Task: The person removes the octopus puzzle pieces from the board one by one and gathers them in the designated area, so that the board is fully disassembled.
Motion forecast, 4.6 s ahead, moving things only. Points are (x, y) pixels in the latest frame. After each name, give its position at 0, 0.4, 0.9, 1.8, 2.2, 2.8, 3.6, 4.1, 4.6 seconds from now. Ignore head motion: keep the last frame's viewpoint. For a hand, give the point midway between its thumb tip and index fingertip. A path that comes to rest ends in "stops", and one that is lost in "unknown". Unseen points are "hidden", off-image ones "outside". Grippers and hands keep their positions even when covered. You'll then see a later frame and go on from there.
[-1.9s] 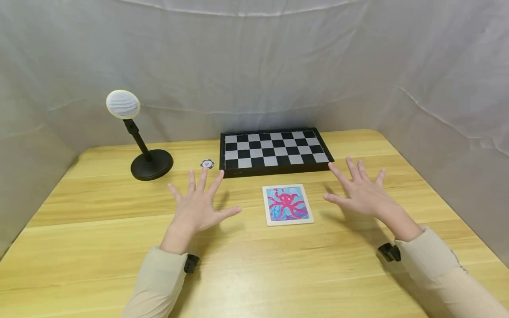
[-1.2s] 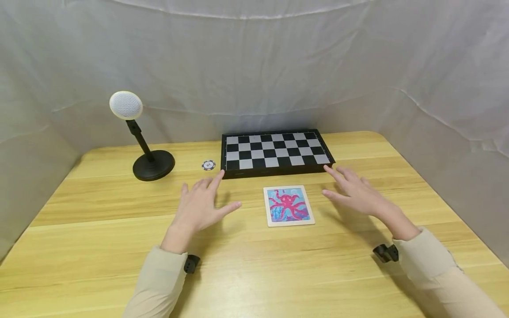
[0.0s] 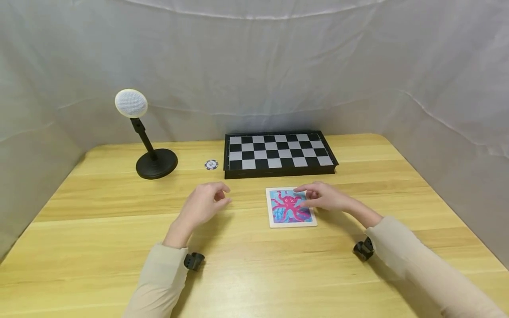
left hand: (232, 196) (238, 194) (251, 190) (273, 189) (274, 194) stops

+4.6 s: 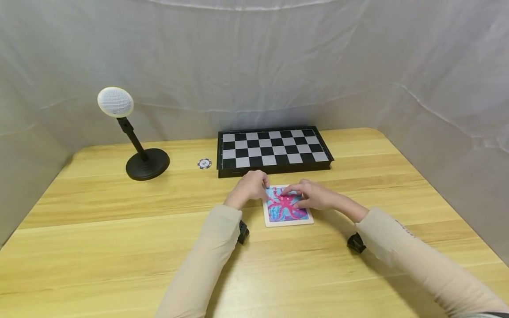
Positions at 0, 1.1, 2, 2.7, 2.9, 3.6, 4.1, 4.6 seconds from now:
light blue corner puzzle piece with pink tentacle tip: (271, 193) (271, 188) (248, 184) (222, 190) (220, 191) (214, 191) stops
left hand: (270, 194) (270, 185) (249, 179) (222, 184) (220, 185) (215, 185) (214, 181) (225, 176)

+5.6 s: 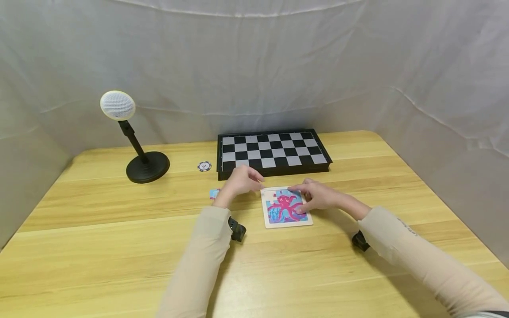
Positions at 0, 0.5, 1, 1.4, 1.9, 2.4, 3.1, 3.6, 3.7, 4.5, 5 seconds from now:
blue edge puzzle piece with octopus head top: (282, 194) (282, 194) (282, 194) (282, 194) (282, 194) (283, 192) (279, 188) (264, 186) (261, 186) (239, 186) (232, 188)
left hand: (265, 184) (273, 191) (276, 195) (276, 194) (275, 196) (275, 195) (272, 188) (258, 186) (255, 186) (232, 187) (225, 189)

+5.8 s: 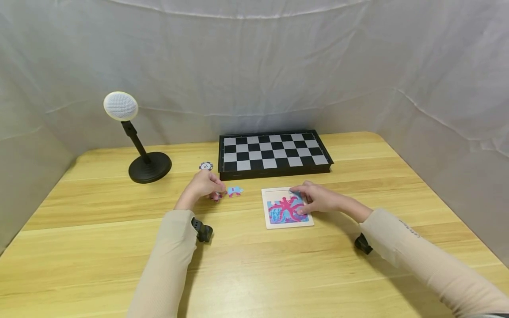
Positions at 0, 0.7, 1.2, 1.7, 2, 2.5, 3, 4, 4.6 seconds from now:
left hand: (226, 189) (236, 186) (252, 186) (272, 186) (283, 187) (289, 194) (290, 197) (293, 195) (293, 191)

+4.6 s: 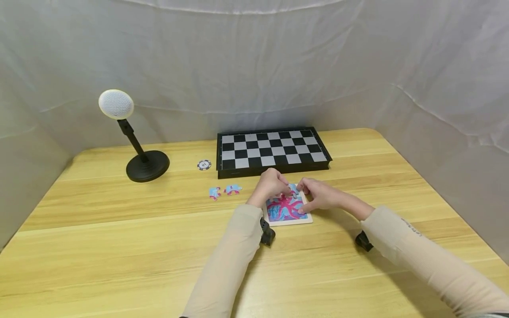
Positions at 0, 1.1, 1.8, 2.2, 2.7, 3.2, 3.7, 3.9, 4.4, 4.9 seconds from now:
light blue corner puzzle piece with pink curve: (293, 188) (265, 183) (252, 183) stops
left hand: (291, 189) (264, 180) (251, 180) (249, 184) (249, 183) (252, 182) (260, 189) (265, 192) (270, 202) (270, 204)

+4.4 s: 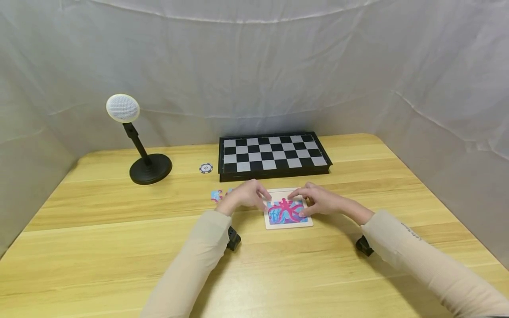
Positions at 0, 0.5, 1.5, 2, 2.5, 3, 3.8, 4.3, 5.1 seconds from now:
blue edge puzzle piece with pink tentacles: (274, 207) (274, 207) (274, 206) (274, 205) (275, 205) (274, 203) (252, 200) (232, 202) (214, 209)
left hand: (271, 205) (270, 207) (270, 208) (270, 207) (271, 204) (271, 200) (249, 195) (230, 196) (213, 205)

